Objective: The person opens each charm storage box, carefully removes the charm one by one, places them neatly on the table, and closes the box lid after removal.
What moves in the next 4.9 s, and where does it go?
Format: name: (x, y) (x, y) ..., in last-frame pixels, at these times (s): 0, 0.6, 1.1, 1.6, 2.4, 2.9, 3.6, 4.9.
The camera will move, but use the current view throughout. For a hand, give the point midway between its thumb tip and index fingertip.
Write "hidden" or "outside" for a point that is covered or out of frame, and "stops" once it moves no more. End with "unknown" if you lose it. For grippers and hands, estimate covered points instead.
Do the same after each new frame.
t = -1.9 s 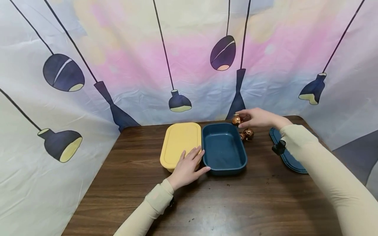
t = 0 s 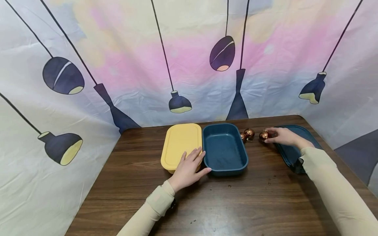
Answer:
right hand: (261, 134) (260, 135) (261, 135) (262, 134) (263, 132) (263, 128) (260, 125) (232, 126)

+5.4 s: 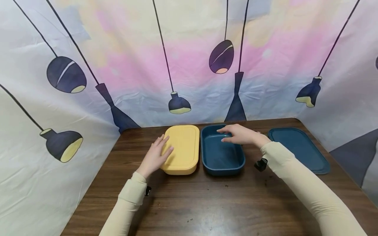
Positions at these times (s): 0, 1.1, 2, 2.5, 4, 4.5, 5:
yellow box lid: (181, 147) (181, 147) (179, 148) (180, 148) (180, 143) (178, 137) (176, 126)
left hand: (166, 143) (160, 149) (159, 149) (160, 150) (159, 145) (157, 138) (152, 127)
right hand: (215, 137) (190, 167) (191, 167) (191, 168) (190, 159) (190, 152) (190, 141)

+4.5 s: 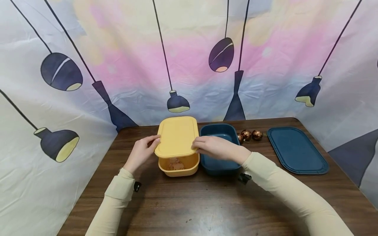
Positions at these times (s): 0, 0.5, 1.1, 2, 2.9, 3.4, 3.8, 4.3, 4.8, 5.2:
yellow box lid: (177, 136) (175, 125) (173, 118) (174, 114) (177, 109) (177, 107) (177, 107) (179, 110) (185, 115) (189, 114)
left hand: (155, 138) (150, 126) (144, 118) (149, 114) (149, 111) (149, 111) (149, 110) (152, 113) (158, 117) (164, 116)
right hand: (189, 152) (190, 140) (192, 123) (196, 115) (199, 104) (200, 106) (200, 108) (202, 110) (205, 111) (210, 108)

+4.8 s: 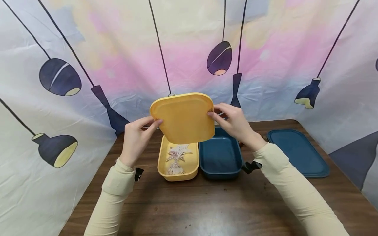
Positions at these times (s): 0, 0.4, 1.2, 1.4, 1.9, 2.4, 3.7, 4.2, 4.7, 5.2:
yellow box lid: (184, 118) (187, 117) (186, 122) (178, 122) (158, 129) (141, 134) (118, 143) (125, 149) (126, 155) (126, 157)
left hand: (156, 120) (162, 120) (162, 126) (152, 125) (130, 132) (113, 136) (90, 140) (98, 145) (101, 148) (103, 152)
right hand: (203, 114) (208, 111) (204, 115) (195, 115) (174, 121) (162, 133) (134, 172) (137, 175) (137, 180) (136, 182)

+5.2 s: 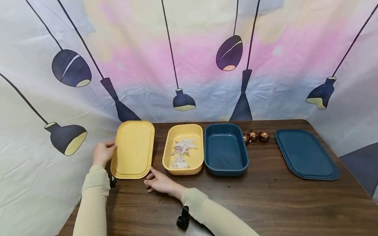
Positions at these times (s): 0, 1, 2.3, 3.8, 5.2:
left hand: (111, 144) (115, 150) (117, 154) (140, 140) (163, 157)
right hand: (142, 175) (144, 174) (144, 174) (167, 168) (180, 130)

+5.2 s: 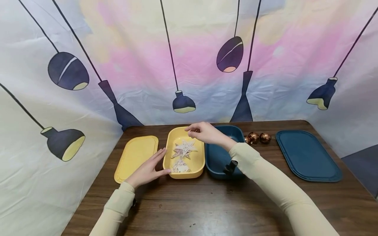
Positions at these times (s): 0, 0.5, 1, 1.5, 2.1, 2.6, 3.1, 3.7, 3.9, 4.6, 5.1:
white star ornament: (186, 147) (186, 147) (186, 147) (186, 149) (185, 149) (185, 148) (184, 144) (192, 128) (204, 124) (248, 119) (262, 135)
right hand: (181, 133) (180, 135) (185, 143) (187, 147) (188, 150) (189, 149) (188, 144) (197, 128) (209, 125) (255, 124) (271, 140)

